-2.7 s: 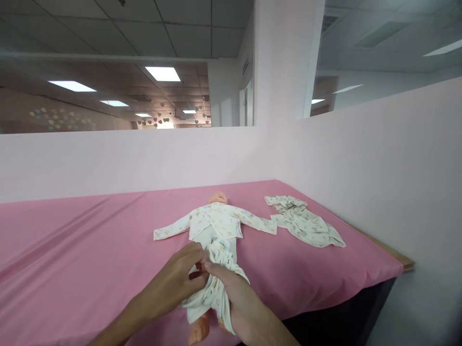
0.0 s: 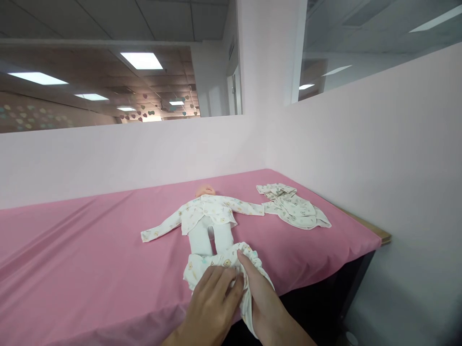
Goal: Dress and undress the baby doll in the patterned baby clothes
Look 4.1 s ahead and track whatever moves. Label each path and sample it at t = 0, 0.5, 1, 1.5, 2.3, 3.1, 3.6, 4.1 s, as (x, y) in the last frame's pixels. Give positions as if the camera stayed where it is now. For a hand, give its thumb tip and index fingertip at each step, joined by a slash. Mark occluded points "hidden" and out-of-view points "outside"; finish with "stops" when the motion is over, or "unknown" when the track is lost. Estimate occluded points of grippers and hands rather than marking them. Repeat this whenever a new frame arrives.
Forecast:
white patterned baby pants: (227, 272) (230, 274) (223, 266) (217, 258) (217, 257) (218, 252) (220, 265) (221, 263)
left hand: (236, 286)/(245, 278) (208, 248)/(209, 255) (204, 232)/(206, 237) (233, 289)/(234, 276) (225, 296)/(235, 290) (223, 272)/(225, 275) (199, 245)/(202, 238) (190, 244)/(190, 248)

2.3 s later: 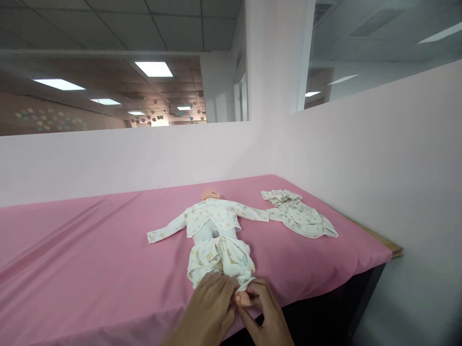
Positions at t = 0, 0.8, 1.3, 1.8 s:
white patterned baby pants: (222, 261) (224, 256) (225, 270) (226, 268)
left hand: (229, 302)/(239, 297) (228, 277)/(229, 281) (205, 249)/(208, 242) (195, 248)/(195, 251)
right hand: (244, 302)/(243, 293) (254, 281)/(245, 261) (239, 249)/(235, 246) (236, 228)/(236, 231)

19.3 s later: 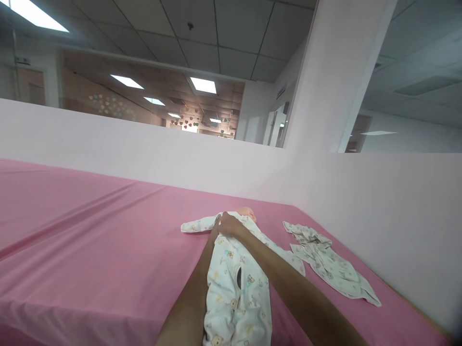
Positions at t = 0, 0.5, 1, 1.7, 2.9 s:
white patterned baby pants: hidden (238, 294) (238, 288) (238, 294) (240, 303)

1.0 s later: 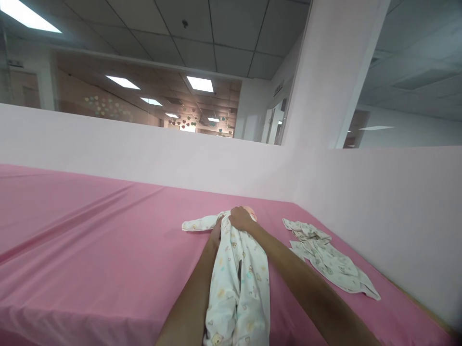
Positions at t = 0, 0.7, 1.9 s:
white patterned baby pants: (239, 285) (239, 292) (240, 301)
right hand: (231, 217)/(232, 221) (265, 240)/(264, 241) (262, 247)/(262, 257)

